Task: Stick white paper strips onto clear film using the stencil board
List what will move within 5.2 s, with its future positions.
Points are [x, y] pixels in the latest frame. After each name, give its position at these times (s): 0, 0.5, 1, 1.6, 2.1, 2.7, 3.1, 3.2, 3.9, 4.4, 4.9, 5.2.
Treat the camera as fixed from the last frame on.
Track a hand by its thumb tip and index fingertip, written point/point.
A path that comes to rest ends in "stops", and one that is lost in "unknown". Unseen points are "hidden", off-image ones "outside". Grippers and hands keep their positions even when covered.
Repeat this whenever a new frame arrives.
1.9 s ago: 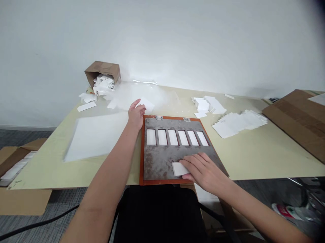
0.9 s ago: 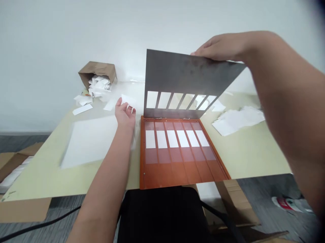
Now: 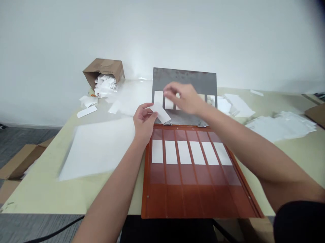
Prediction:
loose white paper strip: [160, 113] [196, 126] [231, 103] hidden hidden hidden hidden hidden hidden hidden hidden hidden
left hand: [157, 113]/[153, 106] [173, 121]/[169, 110] [169, 117]/[165, 110] [153, 143]/[159, 142] [158, 190]/[159, 141] [160, 181]/[156, 141] [160, 186]/[157, 142] [159, 187]/[157, 142] [159, 185]/[158, 143] stops
right hand: [169, 85]/[168, 86] [204, 129]/[199, 125] [235, 109]/[233, 101] [176, 154]/[169, 156] [176, 154]/[162, 157] [167, 156]/[161, 158] [163, 162]/[161, 158] [163, 163]/[161, 158] [162, 160]/[162, 153] stops

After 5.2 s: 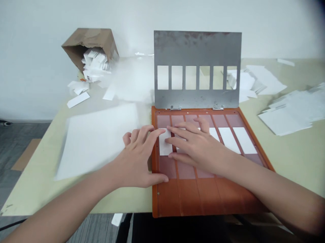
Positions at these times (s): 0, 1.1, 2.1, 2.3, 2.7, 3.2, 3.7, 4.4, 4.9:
left hand: [167, 179]/[164, 133] [167, 178]/[163, 133] [168, 155]/[159, 128] [165, 155]/[158, 128] [166, 153]/[157, 128] [175, 179]/[172, 164] [180, 186]/[172, 157] [181, 186]/[173, 158] [180, 182]/[171, 157]
right hand: [171, 151]/[169, 143] [171, 150]/[171, 143] [169, 149]/[171, 144] [170, 147]/[170, 144] [171, 140]/[171, 140] [171, 137]/[169, 139] [171, 137]/[169, 138] [171, 137]/[170, 139] [171, 137]/[170, 135]

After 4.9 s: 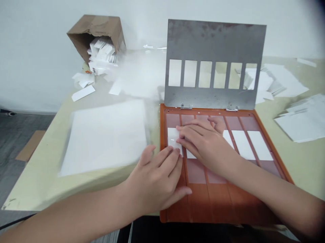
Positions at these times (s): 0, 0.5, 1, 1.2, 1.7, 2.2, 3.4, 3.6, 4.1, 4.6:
right hand: [181, 137]/[179, 135] [181, 136]/[180, 135] [181, 136]/[179, 134] [182, 136]/[179, 134] [181, 136]/[173, 126] [185, 137]/[173, 128] [189, 142]/[174, 145] [187, 143]/[173, 146] [186, 141]/[174, 143] [189, 140]/[178, 146]

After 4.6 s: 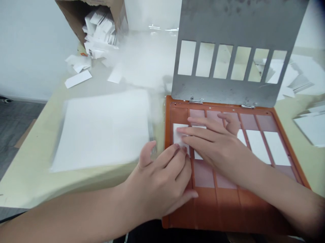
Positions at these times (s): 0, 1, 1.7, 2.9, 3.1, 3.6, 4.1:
white paper strip with clear film: [181, 140] [181, 141] outside hidden hidden hidden hidden
left hand: [196, 187]/[187, 161] [192, 189]/[187, 165] [226, 150]/[236, 153] [194, 135]/[199, 132] [190, 138]/[199, 138] [190, 146]/[192, 147] [206, 182]/[210, 113]
right hand: [197, 139]/[184, 144] [191, 133]/[184, 129] outside unknown

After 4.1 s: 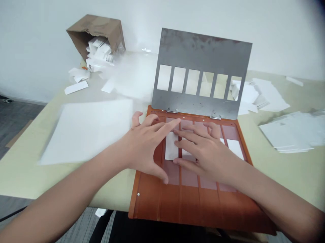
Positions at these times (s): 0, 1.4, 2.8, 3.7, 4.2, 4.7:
left hand: [171, 179]/[177, 122] [175, 158]/[176, 113] [182, 183]/[180, 161] [190, 186]/[178, 160] stops
right hand: [175, 156]/[179, 148] [176, 151]/[177, 144] [178, 143]/[175, 141] [184, 135]/[176, 134] [189, 137]/[176, 134] [189, 137]/[176, 134]

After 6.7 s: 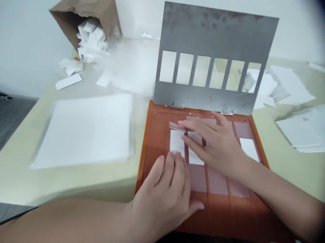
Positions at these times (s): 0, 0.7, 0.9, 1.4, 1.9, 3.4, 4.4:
white paper strip with clear film: [177, 145] [177, 145] [177, 146] [177, 146] [177, 146] [180, 147] [321, 121]
left hand: [202, 200]/[186, 163] [202, 198]/[185, 165] [202, 197]/[185, 165] [202, 195]/[185, 164] [202, 195]/[186, 165] [183, 156]/[177, 157] [192, 129]/[197, 127]
right hand: [189, 133]/[179, 126] [188, 144]/[183, 151] [188, 145]/[181, 150] [192, 144]/[181, 150] [192, 145]/[180, 151] [185, 138]/[180, 134] [309, 117]/[305, 107]

